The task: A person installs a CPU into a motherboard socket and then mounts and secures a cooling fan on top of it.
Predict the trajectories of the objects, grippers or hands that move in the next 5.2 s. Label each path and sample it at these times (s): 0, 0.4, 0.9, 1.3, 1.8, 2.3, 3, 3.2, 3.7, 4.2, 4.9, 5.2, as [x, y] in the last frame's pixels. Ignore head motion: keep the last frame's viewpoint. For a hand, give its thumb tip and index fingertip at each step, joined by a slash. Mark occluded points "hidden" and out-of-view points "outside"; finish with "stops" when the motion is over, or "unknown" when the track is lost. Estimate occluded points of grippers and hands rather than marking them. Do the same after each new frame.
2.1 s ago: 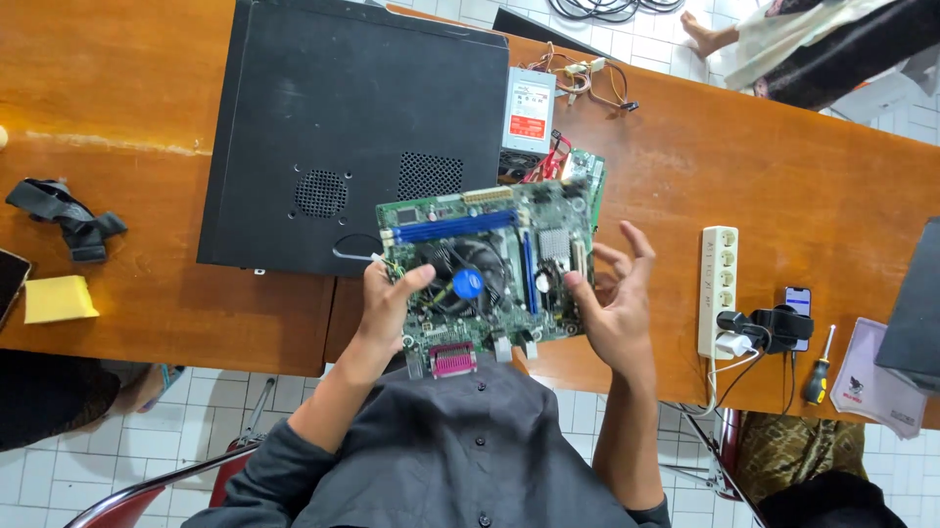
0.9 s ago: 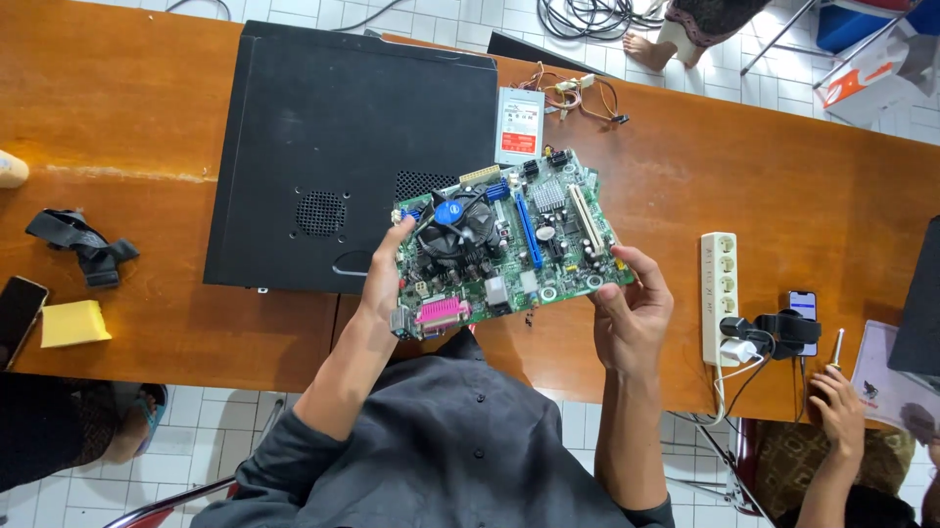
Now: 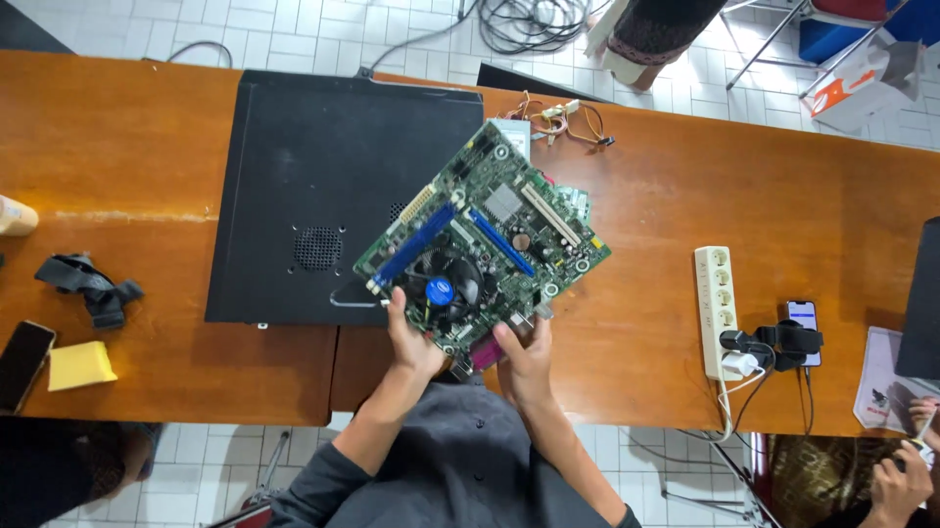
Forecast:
green motherboard with CPU cooling fan: [482, 249] [482, 260] [464, 282] [458, 299] [458, 305] [452, 300] [450, 301] [441, 312] [447, 297] [438, 303] [424, 298] [427, 300]
left hand: [396, 289]/[427, 267] [407, 364]/[415, 333] [434, 319]/[380, 261] [440, 321]/[374, 271] [449, 341]/[363, 270] [446, 340]/[348, 274] [443, 341]/[346, 281] [438, 346]/[339, 289] [420, 328]/[329, 274] [444, 322]/[411, 228] [437, 306]/[414, 222] [436, 303]/[415, 227]
right hand: [499, 321]/[521, 294] [501, 300]/[524, 296] [488, 321]/[509, 283] [483, 345]/[515, 286] [476, 344]/[538, 279] [476, 363]/[542, 276] [485, 365]/[523, 297] [469, 360]/[536, 277] [467, 336]/[503, 281] [454, 318]/[465, 272] [442, 290]/[445, 292] [445, 297]/[446, 298]

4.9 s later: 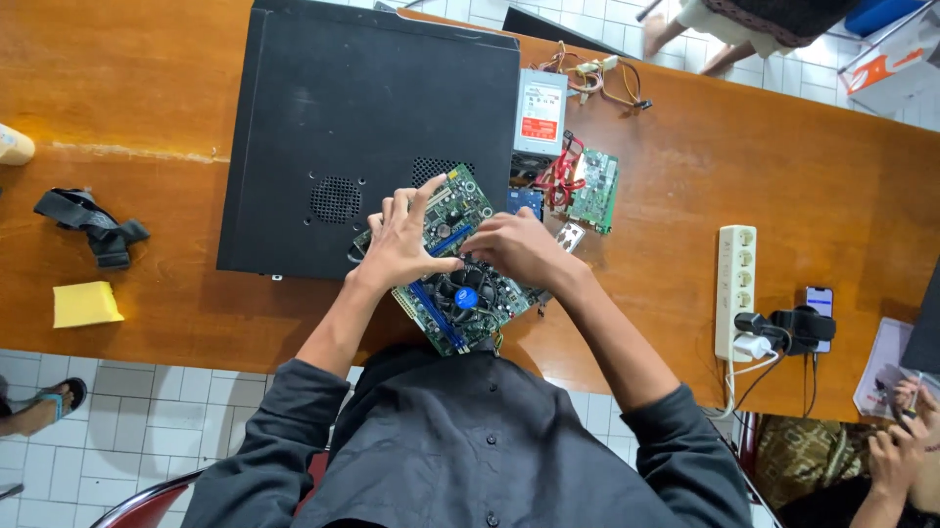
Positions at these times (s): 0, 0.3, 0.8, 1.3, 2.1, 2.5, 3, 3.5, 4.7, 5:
left hand: [461, 270]/[443, 179] [461, 267]/[443, 185] [459, 266]/[441, 191] [459, 265]/[440, 192] [459, 264]/[440, 190] [456, 266]/[427, 189] [440, 271]/[396, 188] [439, 289]/[324, 217] [443, 289]/[329, 225] [451, 292]/[335, 246]
right hand: [469, 254]/[471, 256] [470, 262]/[470, 263] [470, 259]/[468, 255] [471, 260]/[464, 256] [474, 256]/[469, 253] [557, 260]/[562, 256] [489, 302]/[511, 296] [500, 318]/[548, 282] [500, 335]/[549, 279] [507, 324]/[543, 254]

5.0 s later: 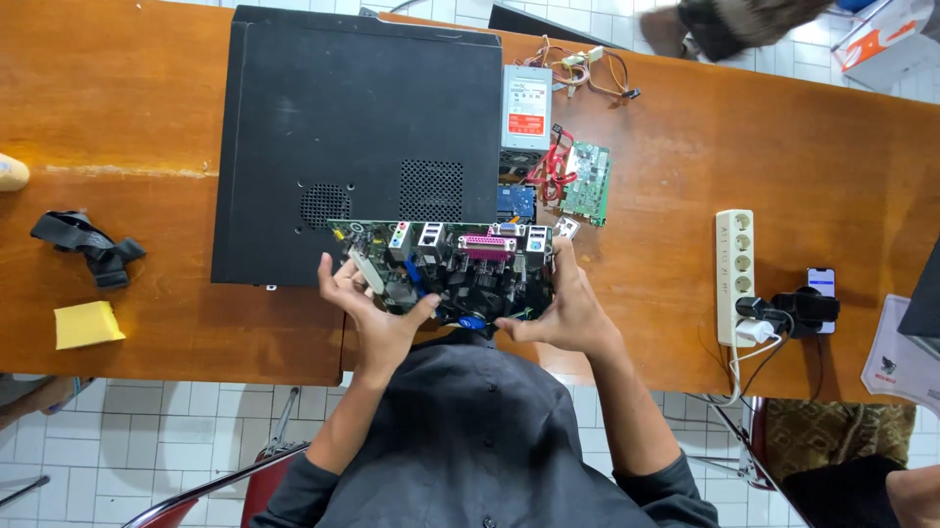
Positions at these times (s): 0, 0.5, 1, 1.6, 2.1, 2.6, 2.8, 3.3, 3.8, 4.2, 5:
green motherboard with CPU cooling fan: [445, 273] [454, 294] [449, 276] [448, 273] [447, 274] [446, 274] [446, 275] [444, 277] [489, 275] [494, 281] [472, 248]
left hand: [442, 291]/[323, 252] [453, 292]/[437, 212] [460, 260]/[439, 230] [456, 252]/[432, 228] [457, 251]/[432, 227] [455, 249]/[431, 228] [455, 248]/[430, 227] [457, 255]/[432, 232] [491, 291]/[468, 242] [495, 301]/[493, 284] [447, 272]/[334, 207]
right hand: [499, 320]/[531, 247] [484, 303]/[480, 235] [478, 266]/[479, 212] [464, 237]/[455, 236] [464, 236]/[459, 236] [468, 236]/[464, 237] [465, 240]/[464, 235] [478, 279]/[493, 232] [517, 324]/[553, 254] [534, 344]/[577, 308] [525, 296]/[569, 251]

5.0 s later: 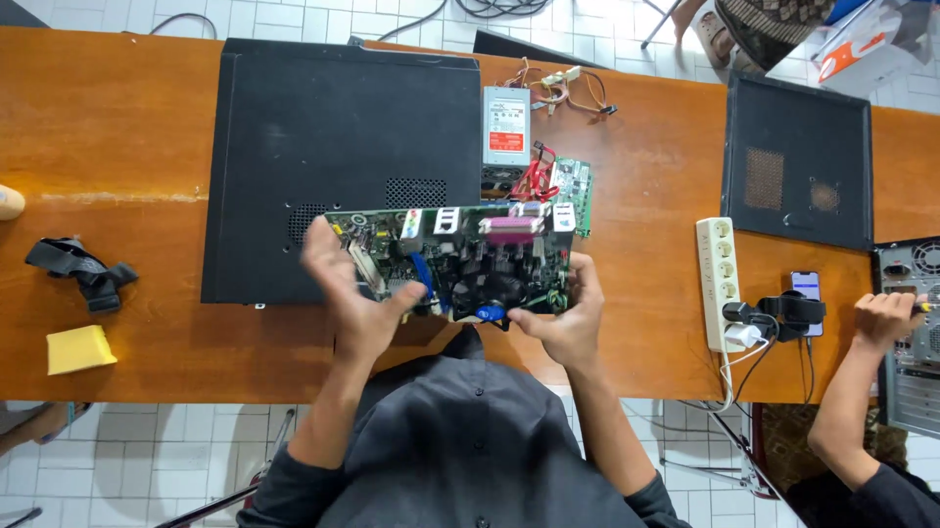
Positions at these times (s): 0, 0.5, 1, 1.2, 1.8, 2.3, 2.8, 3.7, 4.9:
left hand: [427, 286]/[317, 226] [451, 291]/[326, 213] [451, 290]/[335, 207] [454, 293]/[347, 208] [445, 305]/[345, 213] [443, 300]/[352, 209] [436, 276]/[360, 207] [434, 263]/[365, 203] [440, 264]/[365, 205]
right hand: [505, 308]/[547, 263] [498, 298]/[529, 265] [536, 279]/[539, 274] [519, 280]/[525, 247] [518, 286]/[522, 257] [517, 280]/[518, 246] [503, 260]/[523, 236] [489, 251]/[483, 244] [489, 254]/[483, 243]

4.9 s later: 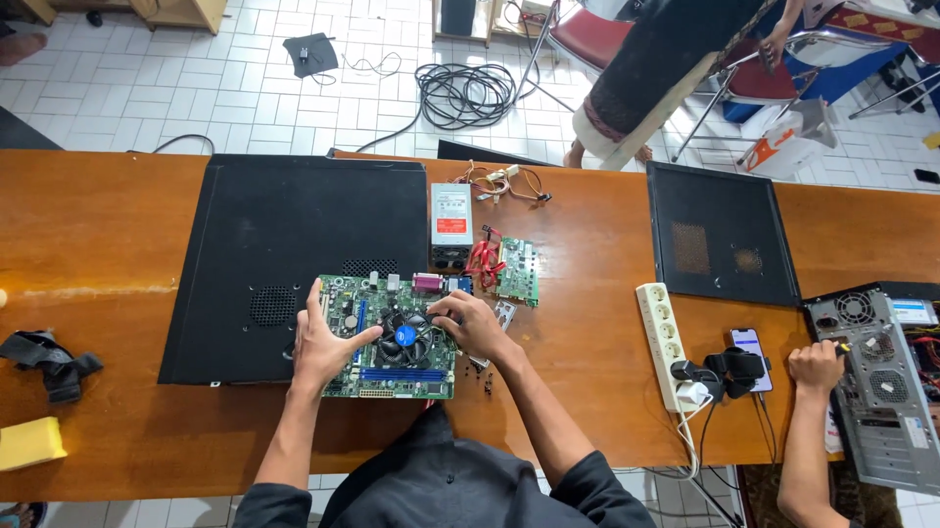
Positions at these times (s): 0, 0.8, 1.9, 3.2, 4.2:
green motherboard with CPU cooling fan: [389, 336] [385, 331] [388, 334] [362, 317] [383, 355]
left hand: [381, 329]/[316, 280] [376, 327]/[317, 277] [369, 327]/[320, 250] [353, 363]/[334, 354] [353, 397]/[333, 350]
right hand: [432, 320]/[426, 310] [442, 311]/[448, 316] [437, 342]/[453, 330] [440, 355]/[492, 324] [422, 387]/[454, 329]

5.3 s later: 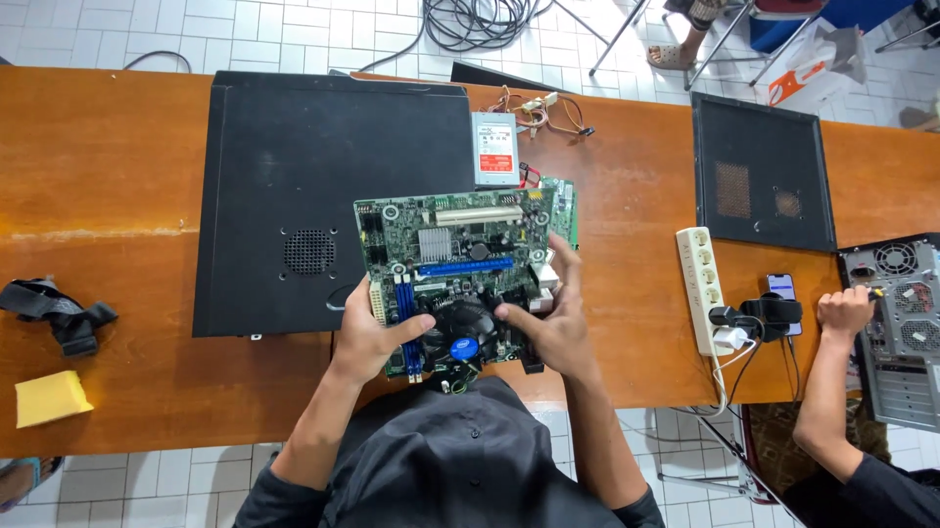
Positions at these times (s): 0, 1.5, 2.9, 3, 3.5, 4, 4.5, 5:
green motherboard with CPU cooling fan: [457, 279] [478, 296] [484, 299] [488, 301] [500, 317] [497, 296] [487, 292] [484, 280]
left hand: [426, 323]/[393, 265] [424, 333]/[405, 288] [440, 329]/[431, 291] [446, 333]/[430, 288] [447, 349]/[440, 307] [443, 332]/[440, 285] [404, 308]/[432, 275] [432, 338]/[441, 322]
right hand: [500, 316]/[542, 252] [496, 327]/[535, 277] [494, 336]/[541, 291] [498, 336]/[547, 292] [511, 353]/[572, 300] [507, 335]/[553, 290] [505, 320]/[542, 289] [533, 275]/[580, 250]

